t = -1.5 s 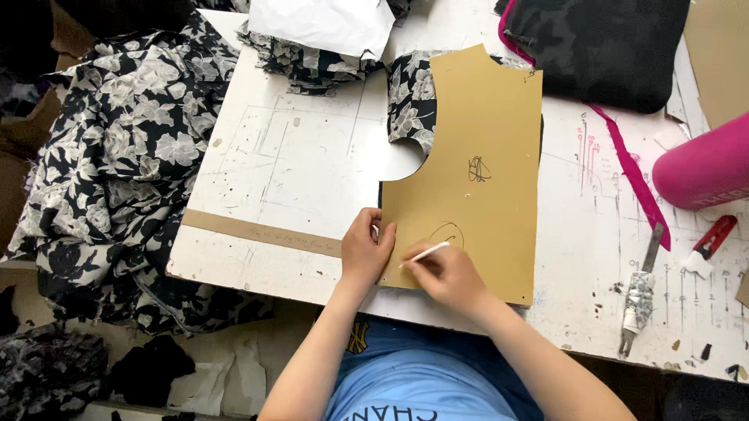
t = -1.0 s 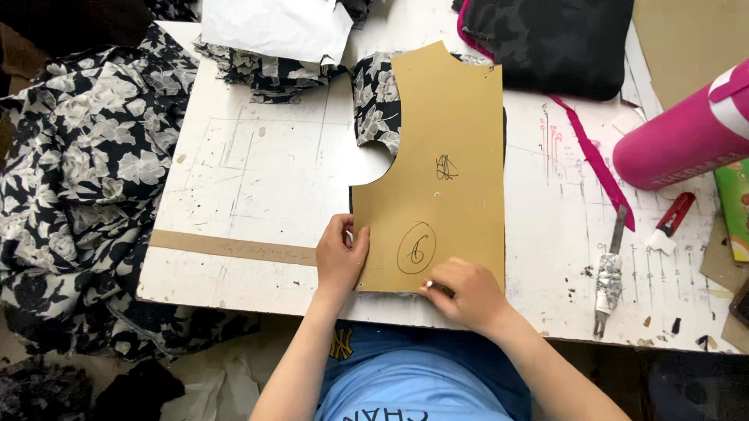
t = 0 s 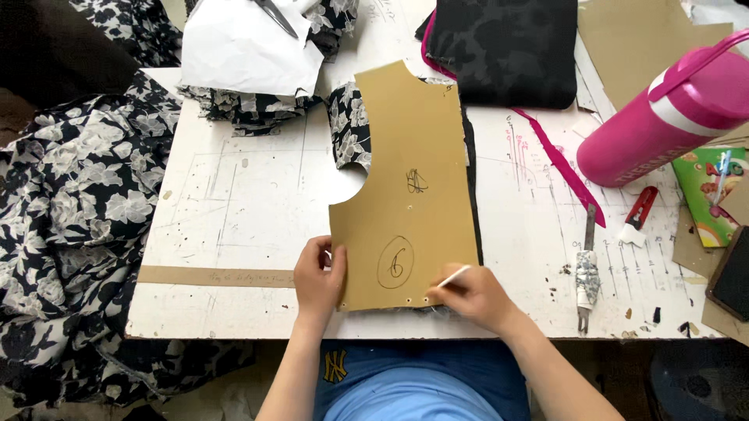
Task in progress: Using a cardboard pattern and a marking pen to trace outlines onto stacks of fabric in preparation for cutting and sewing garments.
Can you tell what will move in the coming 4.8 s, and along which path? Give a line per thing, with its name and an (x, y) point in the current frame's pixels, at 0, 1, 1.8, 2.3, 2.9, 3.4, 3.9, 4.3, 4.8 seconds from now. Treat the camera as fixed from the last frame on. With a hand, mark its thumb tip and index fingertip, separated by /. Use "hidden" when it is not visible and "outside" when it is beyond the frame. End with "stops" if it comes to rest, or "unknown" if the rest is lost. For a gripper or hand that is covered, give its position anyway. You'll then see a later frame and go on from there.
tan cardboard bodice pattern marked 6: (411, 199) (329, 159) (418, 201) stops
white marking pen: (451, 278) (458, 148) (500, 239) (434, 195) (427, 205) (475, 254) (441, 195) (422, 201) (361, 285)
stack of black floral fabric pieces: (380, 164) (422, 184) (383, 165) stops
left hand: (341, 249)/(337, 245) (266, 245)/(254, 240) (348, 248)/(338, 241) stops
right hand: (427, 292)/(433, 294) (434, 136)/(430, 122) (465, 247)/(487, 217) (421, 205)/(420, 202) (414, 214)/(411, 200) (455, 271)/(445, 278) (426, 204)/(422, 196) (415, 208)/(416, 205) (351, 298)/(350, 295)

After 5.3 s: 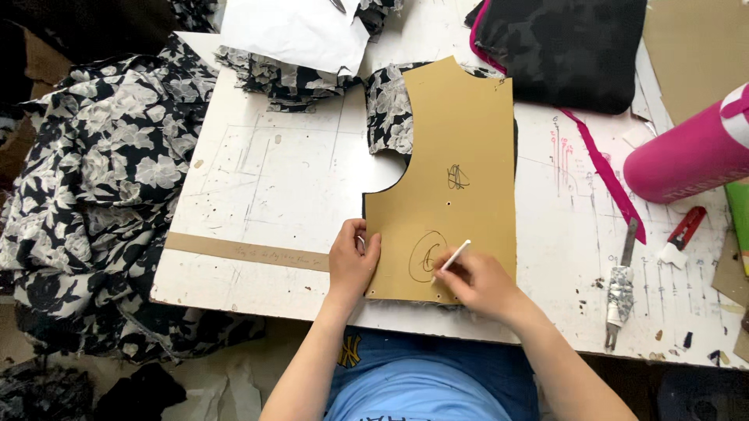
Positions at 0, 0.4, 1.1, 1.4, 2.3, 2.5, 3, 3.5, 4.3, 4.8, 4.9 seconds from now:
tan cardboard bodice pattern marked 6: (452, 195) (451, 197) (450, 198) (416, 173) (357, 151) (439, 178) (454, 199) stops
white marking pen: (452, 260) (447, 295) (458, 304) (523, 247) (512, 170) (544, 227) (530, 254) (480, 193) (395, 277) (437, 264) (458, 271)
stack of black floral fabric pieces: (420, 158) (420, 158) (420, 158) (420, 158) (454, 179) (422, 160) stops
left hand: (377, 238)/(367, 229) (375, 238)/(368, 230) (376, 238)/(367, 230) (334, 237)/(328, 228) (290, 236)/(278, 232) (354, 230)/(346, 221) (376, 236)/(369, 231) stops
right hand: (440, 277)/(436, 273) (433, 296)/(447, 300) (450, 301)/(461, 308) (500, 243)/(487, 233) (484, 162)/(481, 150) (504, 225)/(520, 208) (495, 252)/(509, 240) (467, 200)/(462, 196) (384, 289)/(381, 285) (425, 277)/(420, 271) (445, 286)/(444, 285)

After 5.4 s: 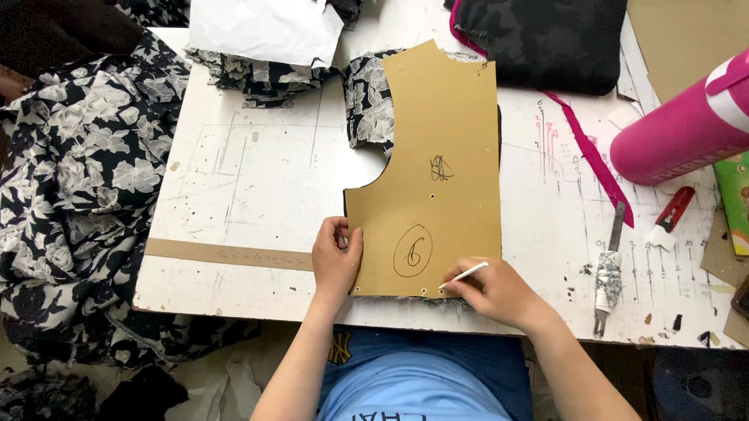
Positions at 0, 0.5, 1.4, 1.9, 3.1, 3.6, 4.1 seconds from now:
tan cardboard bodice pattern marked 6: (435, 188) (434, 189) (299, 153) (304, 151) (439, 187) stops
white marking pen: (463, 275) (449, 294) (455, 240) (511, 72) (522, 249) (473, 189) (447, 187)
stack of black floral fabric pieces: (401, 149) (401, 149) (432, 170) (429, 173) (411, 151) stops
left hand: (359, 232)/(350, 228) (356, 232)/(351, 230) (230, 236)/(226, 234) (238, 239)/(231, 236) (363, 231)/(351, 227) stops
right hand: (448, 287)/(450, 287) (435, 293)/(457, 301) (436, 246)/(440, 248) (481, 82)/(502, 40) (488, 245)/(505, 227) (458, 193)/(451, 194) (431, 191)/(438, 194)

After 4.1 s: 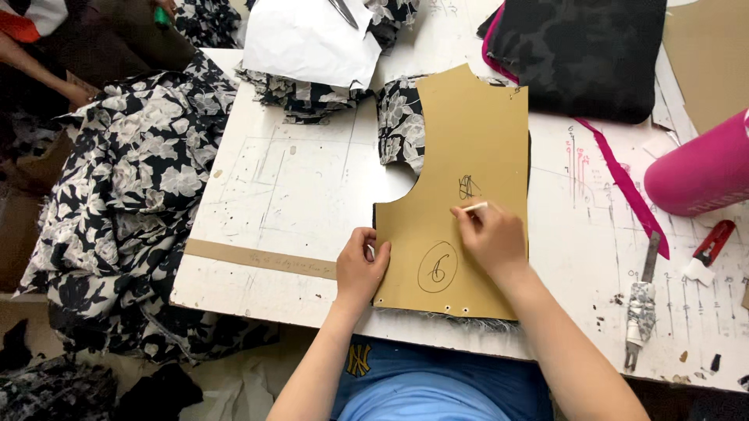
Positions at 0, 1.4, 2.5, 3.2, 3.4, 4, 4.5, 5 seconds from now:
tan cardboard bodice pattern marked 6: (461, 205) (460, 205) (460, 205) (462, 207) (441, 194) (273, 158) (353, 170) (457, 201)
white marking pen: (470, 208) (467, 299) (489, 295) (537, 270) (549, 257) (495, 241) (510, 197) (554, 272)
stack of black floral fabric pieces: (429, 168) (429, 168) (429, 168) (429, 168) (429, 168) (450, 196) (462, 194) (429, 173)
left hand: (388, 247)/(376, 239) (384, 245)/(376, 241) (385, 244)/(374, 237) (384, 246)/(374, 241) (355, 240)/(352, 235) (222, 246)/(214, 246) (280, 244)/(273, 241) (376, 239)/(368, 236)
right hand: (455, 211)/(461, 215) (454, 305)/(450, 304) (462, 304)/(471, 305) (505, 260)/(488, 247) (526, 241)/(522, 230) (474, 246)/(478, 245) (481, 187)/(484, 180) (517, 271)/(535, 253)

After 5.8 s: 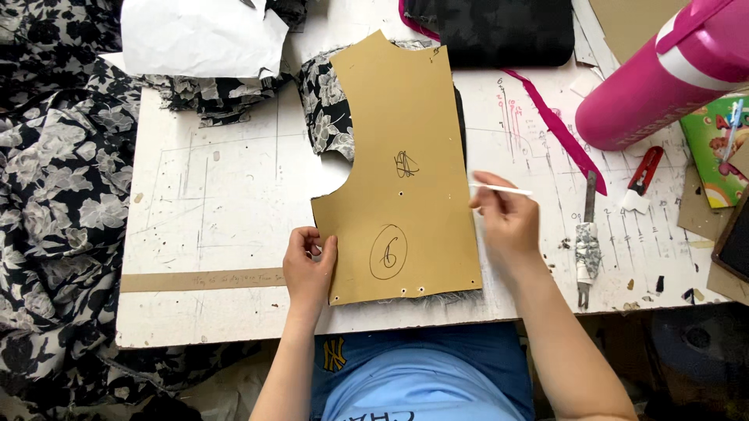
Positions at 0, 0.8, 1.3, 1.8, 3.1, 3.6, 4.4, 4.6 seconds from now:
tan cardboard bodice pattern marked 6: (403, 185) (403, 182) (402, 182) (403, 184) (133, 166) (259, 154) (403, 187) (404, 187)
white marking pen: (502, 189) (408, 200) (340, 294) (415, 273) (424, 242) (450, 153) (493, 229) (493, 231)
stack of black floral fabric pieces: (366, 156) (366, 156) (366, 156) (366, 156) (393, 169) (399, 169) (366, 157) (366, 157)
left hand: (333, 239)/(320, 237) (334, 238)/(322, 236) (334, 238)/(321, 235) (334, 238)/(321, 236) (129, 293)/(122, 298) (207, 266)/(193, 271) (327, 239)/(316, 240) (331, 240)/(319, 239)
right hand: (478, 187)/(473, 176) (389, 217)/(385, 213) (332, 299)/(339, 297) (407, 286)/(404, 284) (407, 252)/(412, 244) (417, 135)/(417, 127) (460, 237)/(474, 218) (460, 235)/(473, 217)

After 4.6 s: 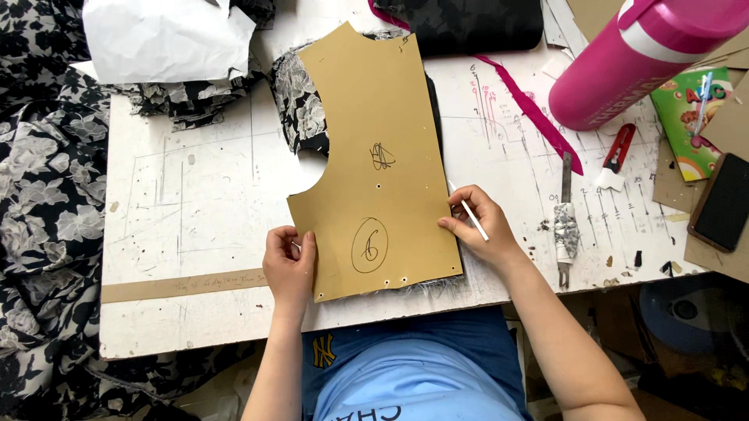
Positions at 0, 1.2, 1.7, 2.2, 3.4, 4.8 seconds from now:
tan cardboard bodice pattern marked 6: (379, 178) (378, 175) (377, 175) (378, 174) (379, 173) (224, 240)
white marking pen: (470, 215) (393, 169) (396, 173) (329, 281) (419, 268) hidden
stack of black floral fabric pieces: (341, 152) (341, 152) (341, 152) (341, 152) (341, 152) (370, 167)
left hand: (309, 235)/(297, 235) (313, 232)/(302, 232) (315, 232)/(306, 232) (313, 231)/(302, 231) (313, 232)/(302, 231) (165, 303)/(119, 296)
right hand: (438, 222)/(450, 203) (382, 182)/(381, 177) (377, 182)/(376, 179) (321, 289)/(318, 290) (406, 270)/(410, 278) (319, 64)/(336, 30)

